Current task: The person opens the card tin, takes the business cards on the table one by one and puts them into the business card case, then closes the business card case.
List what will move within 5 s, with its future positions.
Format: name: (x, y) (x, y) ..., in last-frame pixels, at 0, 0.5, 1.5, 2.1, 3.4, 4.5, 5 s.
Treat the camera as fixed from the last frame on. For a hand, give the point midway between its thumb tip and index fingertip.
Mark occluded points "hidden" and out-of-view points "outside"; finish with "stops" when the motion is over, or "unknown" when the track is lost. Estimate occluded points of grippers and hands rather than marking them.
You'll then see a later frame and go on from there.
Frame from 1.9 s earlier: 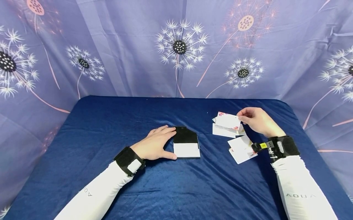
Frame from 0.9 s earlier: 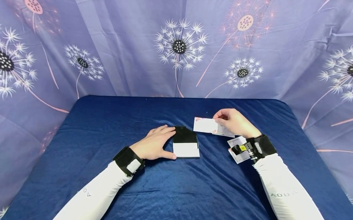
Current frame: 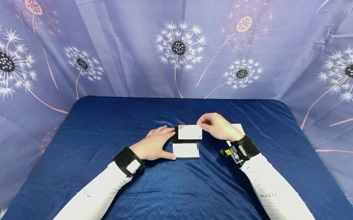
white business card with pink flowers: (190, 132) (185, 136) (185, 143) (185, 147) (186, 150) stops
right hand: (200, 126) (196, 129) (195, 136) (195, 140) (195, 144) (221, 128) (236, 125)

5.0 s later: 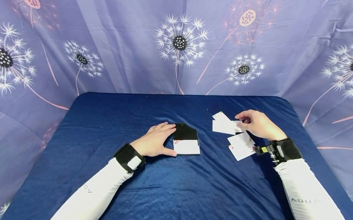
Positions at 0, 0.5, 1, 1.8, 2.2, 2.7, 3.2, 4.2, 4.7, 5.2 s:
white business card with yellow mark: (233, 126) (233, 126) (235, 126) (233, 123) (228, 118) (224, 117) (211, 119) (192, 127) (187, 131) (185, 135)
right hand: (238, 122) (240, 125) (243, 124) (244, 118) (241, 114) (236, 113) (223, 115) (203, 121) (198, 125) (196, 129)

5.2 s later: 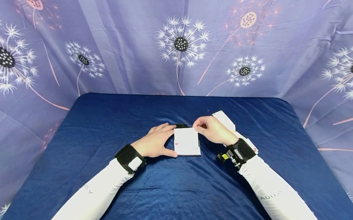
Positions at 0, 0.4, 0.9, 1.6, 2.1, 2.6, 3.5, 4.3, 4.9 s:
white business card with yellow mark: (186, 136) (186, 139) (186, 144) (187, 147) stops
right hand: (196, 129) (197, 132) (197, 137) (197, 141) (197, 143) (202, 135) (228, 121) (231, 120) (230, 118)

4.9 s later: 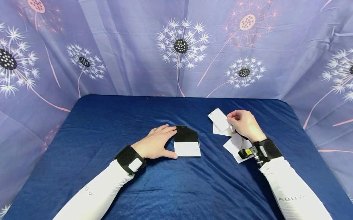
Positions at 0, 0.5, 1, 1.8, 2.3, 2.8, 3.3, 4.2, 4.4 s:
white business card: (219, 120) (214, 120) (207, 122) (194, 129) (188, 132) (187, 137) (187, 141) (187, 147) (187, 148)
right hand: (230, 119) (224, 118) (217, 120) (203, 124) (196, 127) (194, 130) (193, 134) (192, 139) (192, 140)

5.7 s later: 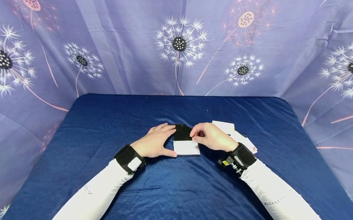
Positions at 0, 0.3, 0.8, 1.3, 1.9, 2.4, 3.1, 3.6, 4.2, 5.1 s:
white business card with yellow mark: (238, 137) (238, 137) (238, 137) (238, 137) (238, 141) (238, 139) (235, 137) (229, 132) (218, 128) (198, 128)
right hand: (194, 138) (205, 133) (228, 130) (239, 137) (240, 138) (244, 134) (242, 130) (236, 126) (226, 122) (207, 121)

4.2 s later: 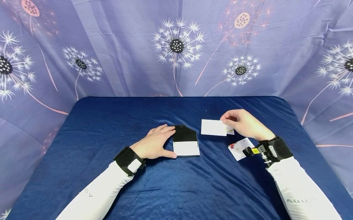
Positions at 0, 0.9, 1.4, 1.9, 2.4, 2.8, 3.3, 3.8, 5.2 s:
white business card with yellow mark: (214, 128) (196, 128) (188, 130) (185, 133) (185, 137) (186, 141) (186, 145) (186, 147) (186, 148)
right hand: (224, 122) (206, 122) (198, 124) (194, 127) (194, 131) (194, 133) (195, 138) (195, 141) (219, 123)

